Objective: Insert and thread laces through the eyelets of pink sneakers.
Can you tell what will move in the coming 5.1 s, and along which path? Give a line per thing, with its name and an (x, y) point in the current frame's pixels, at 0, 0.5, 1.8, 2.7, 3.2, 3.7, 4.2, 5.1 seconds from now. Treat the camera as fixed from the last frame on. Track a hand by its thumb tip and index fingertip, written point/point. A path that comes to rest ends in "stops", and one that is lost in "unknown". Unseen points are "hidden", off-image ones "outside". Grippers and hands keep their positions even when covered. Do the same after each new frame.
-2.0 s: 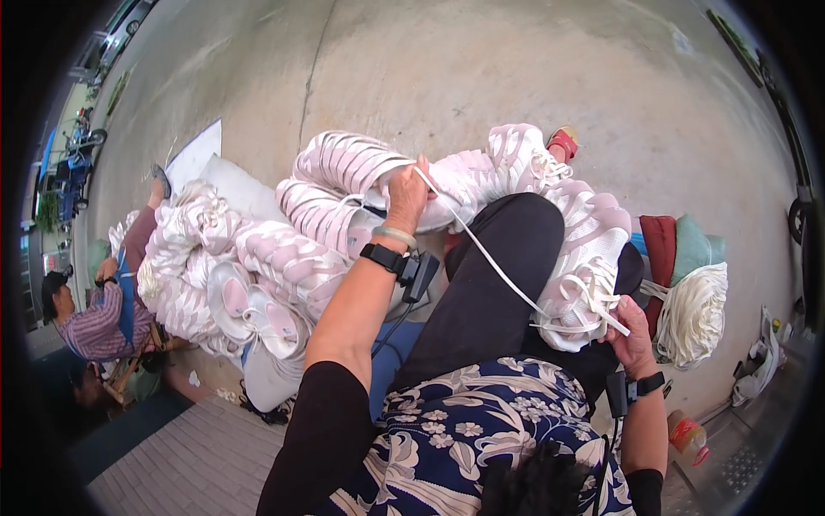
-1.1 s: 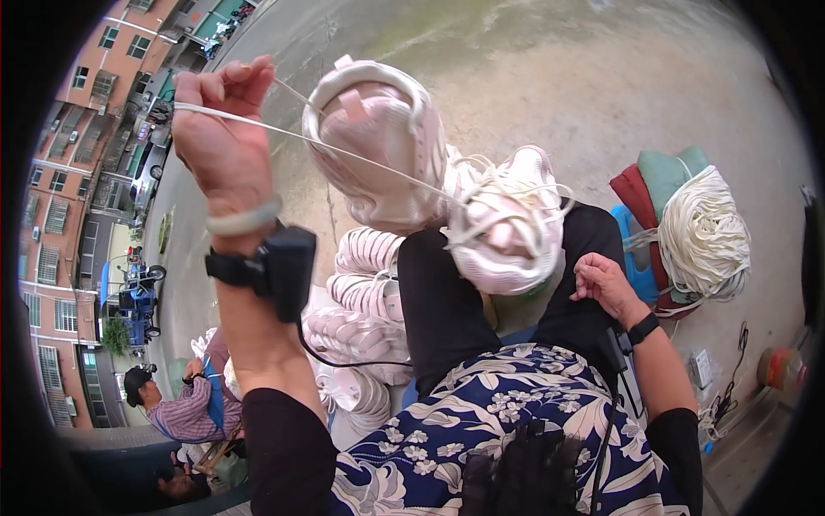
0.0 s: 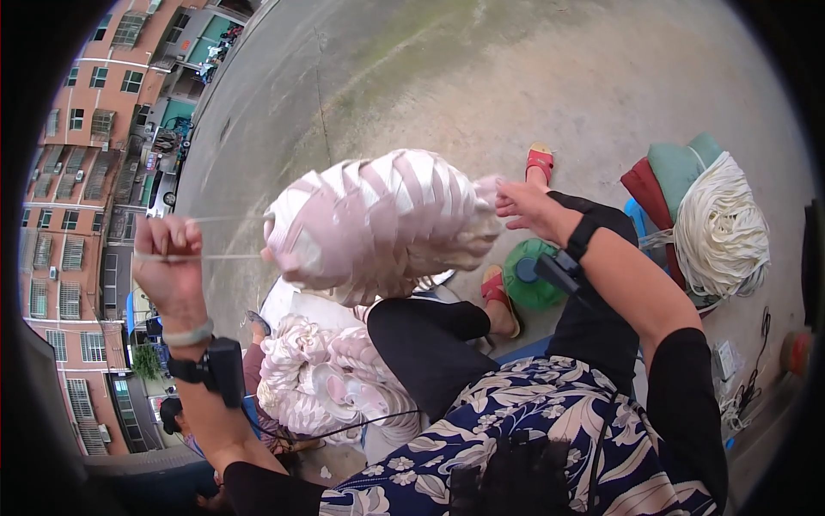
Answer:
tied bundle of pink and white sneaker uppers: (380, 226) (389, 289) (408, 312) (369, 356) (373, 371) (332, 352) (299, 356) (364, 307)
left hand: (136, 215)/(159, 251) (177, 380)/(204, 406) (372, 445)/(376, 432) (389, 422)/(385, 406) (435, 416)/(385, 387) (367, 375)/(339, 348) (352, 360)/(354, 338) (402, 342)/(423, 326)
right hand: (494, 188)/(493, 199) (486, 213)/(500, 227) (459, 240)/(451, 242) (481, 249)/(468, 255) (488, 221)/(470, 231) (413, 152)/(406, 168) (381, 214)/(382, 200) (407, 271)/(420, 231)

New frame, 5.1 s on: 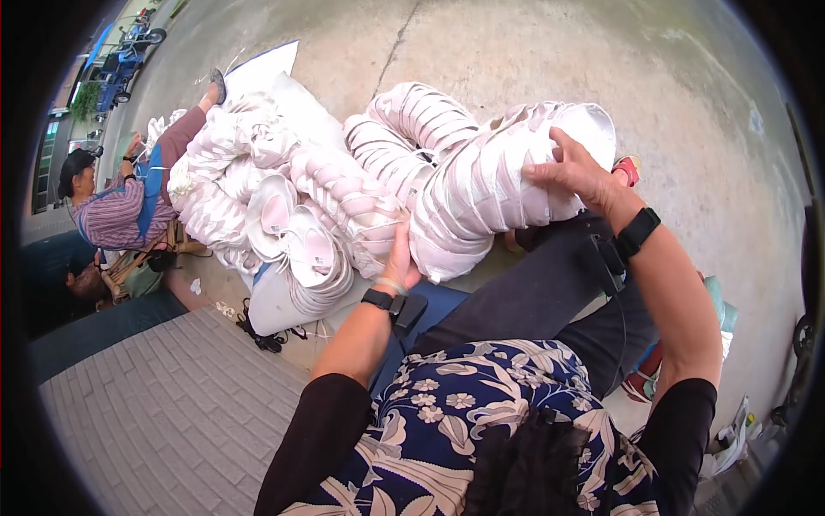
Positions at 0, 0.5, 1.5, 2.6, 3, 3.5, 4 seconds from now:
tied bundle of pink and white sneaker uppers: (496, 187) (480, 227) (482, 245) (531, 230) stops
single pink and white sneaker upper: hidden (509, 180) (506, 186) (572, 173) (601, 200) (589, 186) (538, 217)
left hand: (408, 217)/(438, 213) (432, 220)/(436, 221) (463, 200)/(456, 181) (512, 226)/(518, 215) (533, 230)/(526, 241) (552, 191)/(539, 223) (504, 226)/(503, 245)
right hand: (526, 170)/(545, 136) (475, 250)/(475, 220) (462, 251)/(496, 252) (586, 254)/(571, 227) (618, 290)/(605, 261) (660, 285)/(658, 259) (638, 297)/(631, 290)

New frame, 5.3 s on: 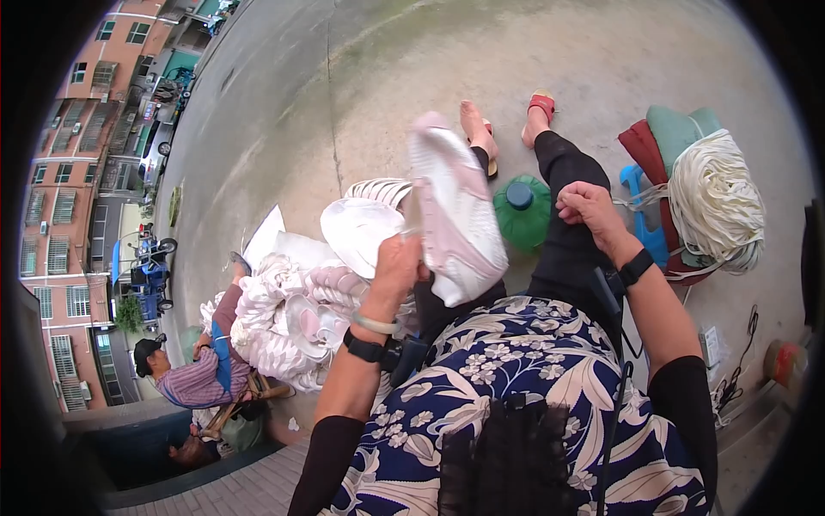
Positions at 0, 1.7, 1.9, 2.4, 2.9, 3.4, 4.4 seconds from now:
single pink and white sneaker upper: (455, 213) (461, 214) (466, 223) (475, 222) (477, 196) (494, 204) (493, 192)
green plastic bottle: (522, 212) (516, 201) (526, 228) (530, 231) hidden hidden hidden
left hand: (418, 231)/(429, 246) (452, 244)/(460, 253) (455, 255)/(459, 261) (460, 252)/(464, 259) (461, 228)/(466, 238) (463, 230)/(465, 244) (499, 224)/(485, 244)
right hand: (564, 193)/(560, 199) (507, 207)/(510, 195) (508, 201)/(509, 192) (509, 206)/(508, 193) (510, 214)/(511, 211) (515, 206)/(513, 200) (538, 220)/(540, 208)

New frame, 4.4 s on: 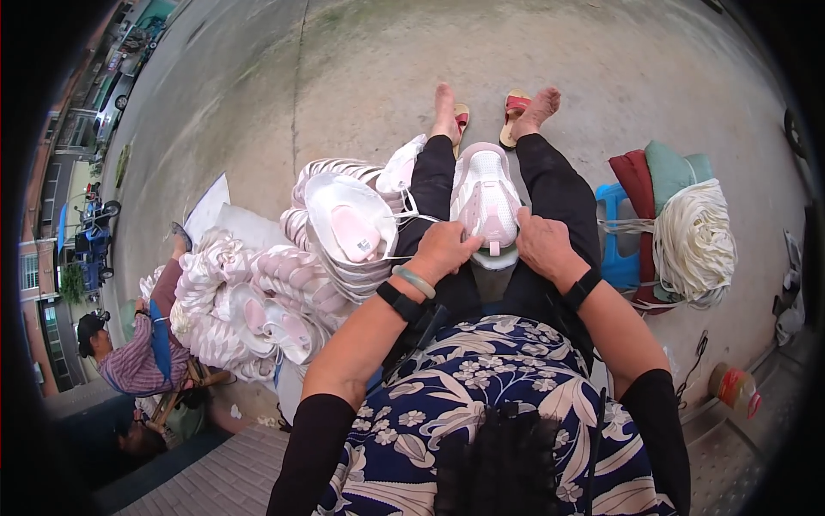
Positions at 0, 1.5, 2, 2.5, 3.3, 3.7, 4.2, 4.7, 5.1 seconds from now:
white shoelace: hidden hidden hidden (676, 231) (590, 203) (554, 229) (540, 224) (496, 240) (519, 224)
left hand: (481, 236)/(461, 253) (467, 242)/(453, 242) (455, 229)/(452, 236) (452, 221)/(449, 231) (512, 203)/(527, 192) (468, 249)/(464, 257) (487, 240)/(485, 246) (478, 253)/(473, 260) (472, 259)/(468, 266)
right hand: (521, 236)/(525, 223) (600, 241)/(601, 244) (683, 236)/(685, 234) (675, 226)/(680, 225) (499, 257)/(497, 252) (609, 220)/(612, 221) (506, 216)/(508, 208) (514, 226)/(524, 227) (541, 202)/(549, 208)

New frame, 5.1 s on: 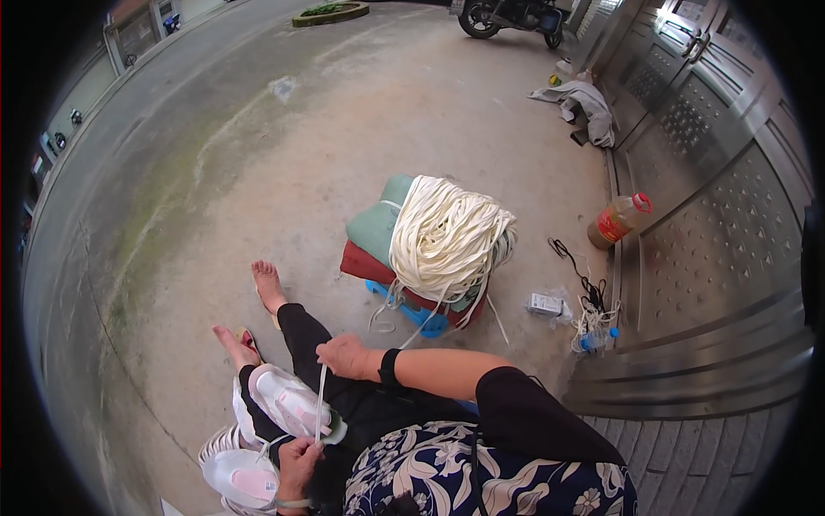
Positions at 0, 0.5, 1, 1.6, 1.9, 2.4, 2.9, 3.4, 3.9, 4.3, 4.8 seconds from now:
white shoelace: (321, 393) (333, 369) (290, 391) (288, 391) (288, 391) (288, 394) (290, 392) (290, 393) stops
left hand: (319, 444)/(323, 448) (324, 422)/(323, 421) (287, 402)/(278, 403) (289, 397)/(282, 401) (287, 396)/(280, 400) (289, 398)/(281, 401) (295, 405)/(281, 401) stops
right hand: (320, 363)/(328, 359) (315, 427)/(315, 419) (298, 383)/(299, 382) (296, 385)/(300, 383) (294, 385)/(299, 382) (292, 386)/(294, 384) (297, 385)/(298, 379) (296, 384)/(298, 381) (298, 386)/(298, 383) (298, 390)/(298, 386) (291, 389)/(293, 388)

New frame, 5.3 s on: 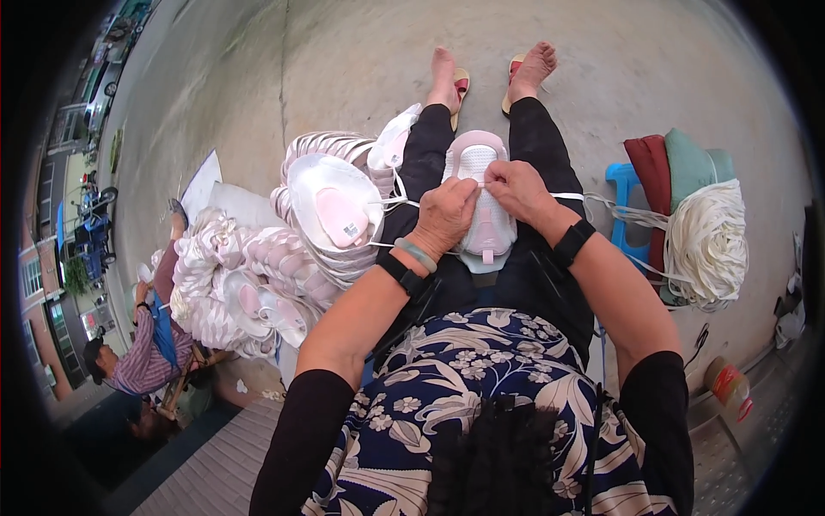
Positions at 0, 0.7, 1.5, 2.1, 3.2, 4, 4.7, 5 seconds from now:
white shoelace: (482, 184) (473, 182) (479, 182) (475, 177) (479, 168) (478, 170) (481, 180) (495, 171)
left hand: (476, 193)/(473, 185) (437, 178)/(433, 183) (440, 191)/(449, 176) (317, 170)/(329, 156) (103, 230)/(102, 215) (84, 236)/(83, 237) (465, 220)/(464, 214) (484, 215)/(486, 205)
right hand: (492, 180)/(491, 181) (504, 191)/(502, 185) (513, 188)/(508, 172) (539, 187)/(544, 183) (549, 51)/(549, 45) (551, 48)/(553, 44) (517, 189)/(519, 196) (511, 177)/(511, 179)

